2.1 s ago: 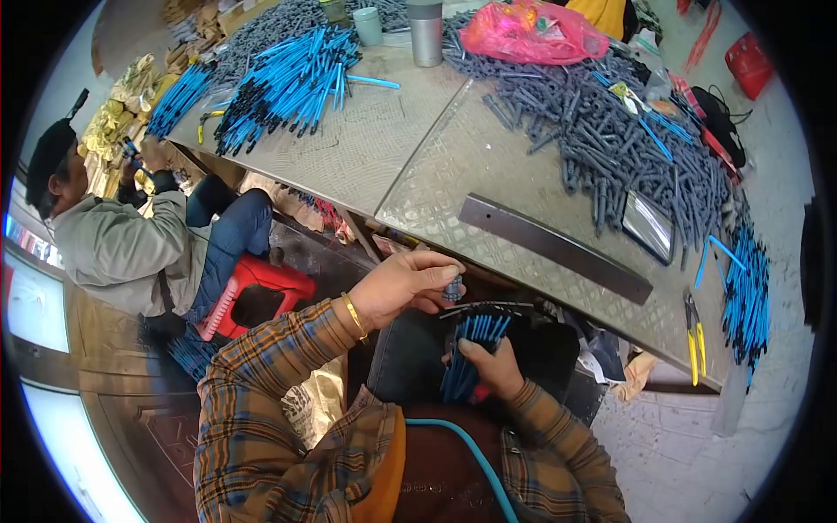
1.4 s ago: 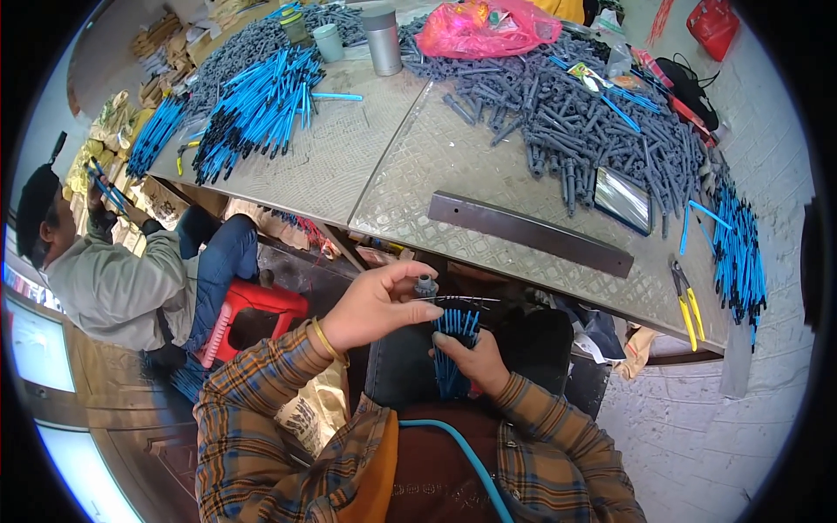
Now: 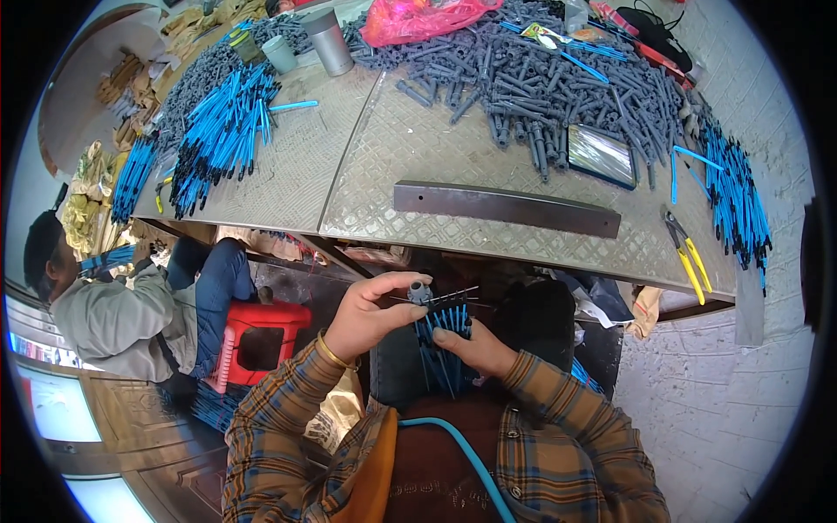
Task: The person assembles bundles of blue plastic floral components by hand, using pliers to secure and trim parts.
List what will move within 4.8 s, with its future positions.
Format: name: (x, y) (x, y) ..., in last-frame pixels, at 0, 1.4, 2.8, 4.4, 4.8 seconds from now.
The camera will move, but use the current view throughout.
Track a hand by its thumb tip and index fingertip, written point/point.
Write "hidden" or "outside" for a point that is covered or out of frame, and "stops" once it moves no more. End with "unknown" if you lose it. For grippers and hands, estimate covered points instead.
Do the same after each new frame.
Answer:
bundle of blue plastic ribs: (445, 337) (461, 339) (475, 327) (474, 341) (465, 343)
gray plastic tube: (420, 293) (441, 293) (449, 285) (447, 286) (435, 300)
left hand: (421, 315)/(427, 281) (443, 313)/(450, 286) (457, 301)/(463, 281) (463, 293)/(469, 286) (465, 299)/(455, 293)
right hand: (434, 332)/(426, 339) (462, 330)/(454, 314) (468, 329)/(469, 316) (478, 329)/(473, 313) (472, 333)/(464, 312)

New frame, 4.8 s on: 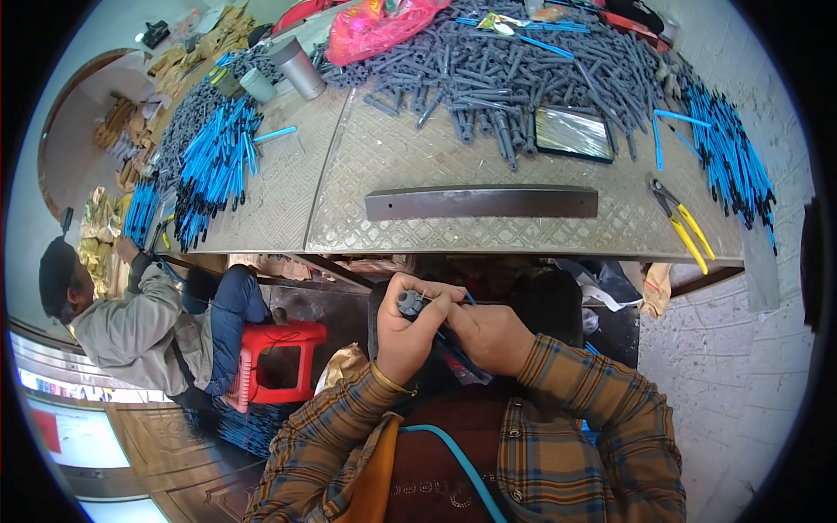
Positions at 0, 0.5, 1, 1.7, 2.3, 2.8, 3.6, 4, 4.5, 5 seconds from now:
bundle of blue plastic ribs: (447, 343) (436, 346) (443, 330) (460, 331) (468, 341) (456, 344) hidden hidden hidden (453, 350)
gray plastic tube: (411, 303) (423, 319) (436, 306) (456, 299) (456, 306) (447, 315) (428, 327) (452, 327) (447, 326) (449, 316)
yellow-handled pliers: (681, 222) (681, 222) (681, 222) (681, 222) (560, 283) (509, 292) (517, 355) (524, 359) (519, 357) (516, 344)
left hand: (440, 299)/(430, 294) (450, 323)/(436, 314) (461, 317)/(445, 305) (480, 305)/(467, 299) (485, 307)/(471, 304) (474, 324)/(459, 313) (466, 356)/(460, 319) (480, 369)/(478, 328) (474, 369)/(475, 325) (479, 362)/(484, 317)
right hand: (456, 332)/(445, 312) (451, 313)/(452, 306) (455, 318)/(457, 307) (546, 274)/(551, 261) (598, 297)/(594, 284) (550, 296)/(538, 278) (538, 392)/(506, 381) (546, 400)/(508, 387) (548, 392)/(513, 372) (537, 360)/(529, 370)

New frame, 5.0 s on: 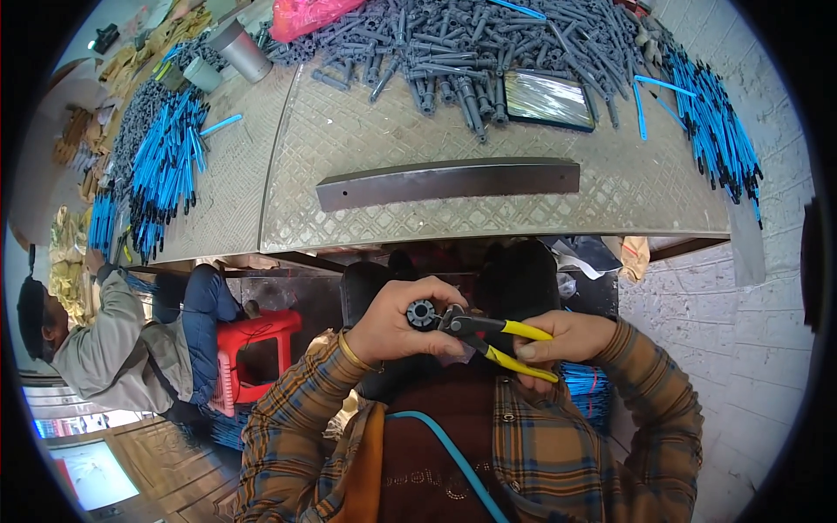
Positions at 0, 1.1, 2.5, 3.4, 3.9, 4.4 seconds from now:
bundle of blue plastic ribs: (429, 350) (418, 349) (415, 348) (412, 348) (408, 341) (412, 350)
gray plastic tube: (421, 314) (403, 304) (386, 309) (391, 310) (396, 296) (409, 298)
yellow-handled pliers: (497, 340) (484, 315) (472, 318) (476, 321) (459, 323) (488, 311)
left hand: (459, 362)/(459, 311) (451, 320)/(439, 288) (420, 328)/(411, 309) (426, 337)/(417, 315) (430, 322)/(428, 299) (444, 338)/(446, 304)
right hand: (520, 353)/(512, 360) (504, 345)/(508, 320) (502, 345)/(481, 320) (503, 353)/(489, 333) (459, 338)/(455, 327) (513, 365)/(489, 306)

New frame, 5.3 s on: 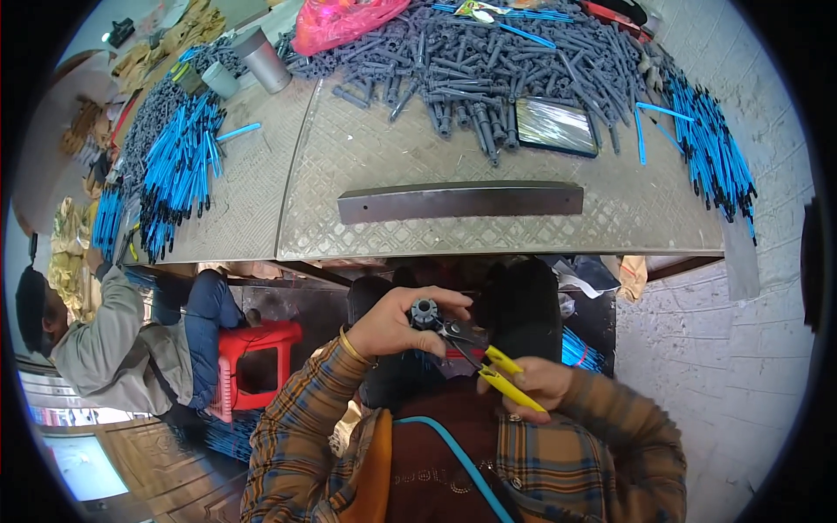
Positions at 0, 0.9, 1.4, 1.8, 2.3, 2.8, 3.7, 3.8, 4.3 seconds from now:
bundle of blue plastic ribs: (426, 354) (427, 351) (427, 353) (430, 363) (429, 363) (426, 360) (424, 335) (421, 340) (415, 333)
gray plastic tube: (424, 312) (425, 307) (423, 306) (429, 322) (427, 322) (422, 315) (402, 290) (384, 289) (286, 293)
yellow-handled pliers: (492, 366) (493, 358) (499, 331) (493, 361) (505, 349) (494, 341) (647, 219) (643, 206) (648, 207)
left hand: (451, 351)/(460, 311) (448, 349)/(453, 310) (451, 350)/(458, 304) (452, 372)/(469, 324) (456, 361)/(464, 333) (452, 350)/(450, 330) (427, 311)/(433, 279) (415, 311)/(422, 279) (288, 275)/(308, 260)
right hand: (516, 382)/(478, 385) (508, 372)/(480, 357) (509, 375)/(491, 363) (516, 374)/(510, 393) (518, 358)/(514, 370) (502, 361)/(504, 366) (645, 251)/(652, 228) (645, 242)/(653, 215) (400, 346)/(375, 285)

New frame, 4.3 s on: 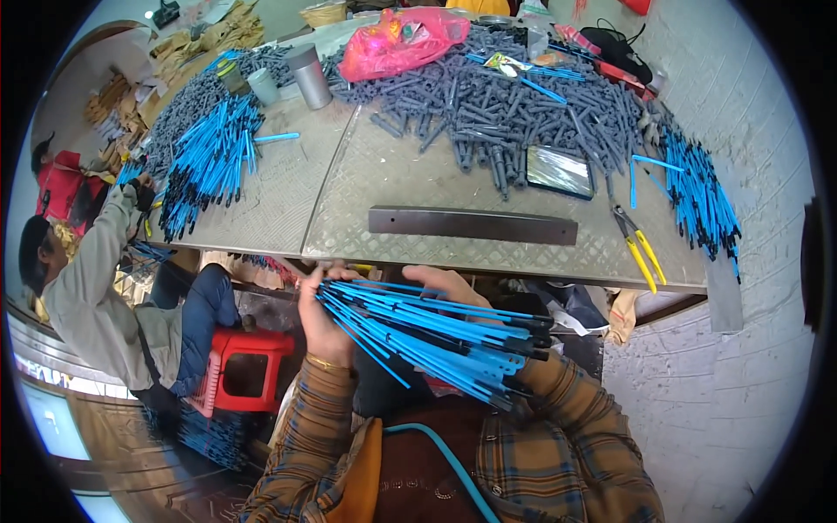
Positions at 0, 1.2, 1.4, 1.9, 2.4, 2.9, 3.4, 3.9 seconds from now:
bundle of blue plastic ribs: (432, 333) (422, 372) (425, 358) (431, 393) (433, 392) (429, 378) (426, 382) (436, 378)
left hand: (317, 269)/(337, 260) (405, 353)/(411, 361) (406, 344)/(411, 352) (416, 391)/(422, 387) (418, 392)/(423, 386) (411, 384)/(417, 375) (412, 375)/(421, 372) (419, 372)/(429, 375)
right hand: (426, 333)/(412, 279) (445, 378)/(427, 339) (430, 368)/(420, 338) (430, 406)/(429, 378) (429, 409)/(434, 380) (426, 396)/(433, 368) (427, 396)/(432, 368) (433, 394)/(434, 371)

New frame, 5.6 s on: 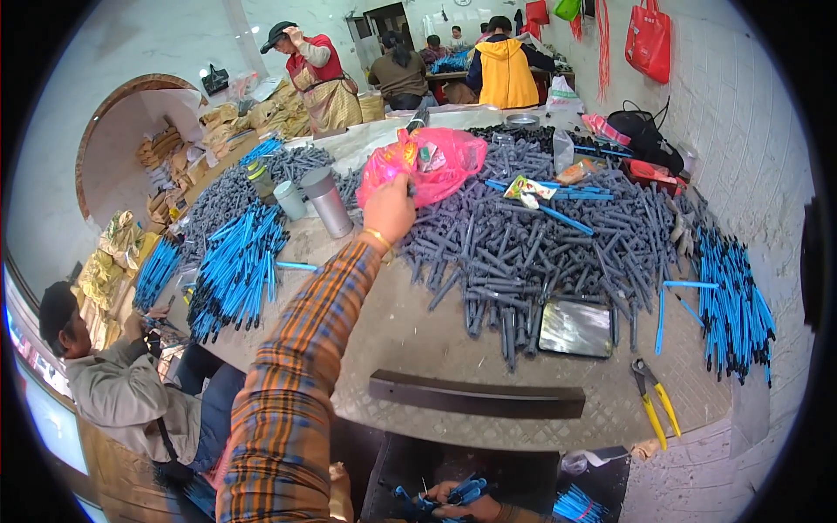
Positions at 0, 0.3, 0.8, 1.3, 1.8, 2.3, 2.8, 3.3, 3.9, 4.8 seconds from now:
bundle of blue plastic ribs: (451, 497) (488, 475) (485, 478) (466, 487) (449, 501) stops
gray plastic tube: (409, 190) (425, 155) (393, 155) (351, 156) (326, 259) (314, 276) (301, 294) (299, 301) (310, 302) (326, 209)
small clear snack packet: hidden hidden hidden (390, 169) (370, 251) (380, 245) (306, 256) (304, 261) (317, 263) (328, 174)
left hand: (405, 200)/(407, 191) (433, 167)/(434, 163) (419, 168)/(415, 168) (364, 155)/(369, 157) (340, 260)/(340, 265) (387, 262)/(370, 247) (307, 261)/(302, 271) (305, 270)/(299, 280) (315, 270)/(315, 278) (320, 175)/(327, 174)
right hand: (431, 510)/(442, 506) (452, 496)/(455, 489) (451, 492)/(451, 501) (440, 506)/(454, 499) (436, 516)/(444, 508) stops

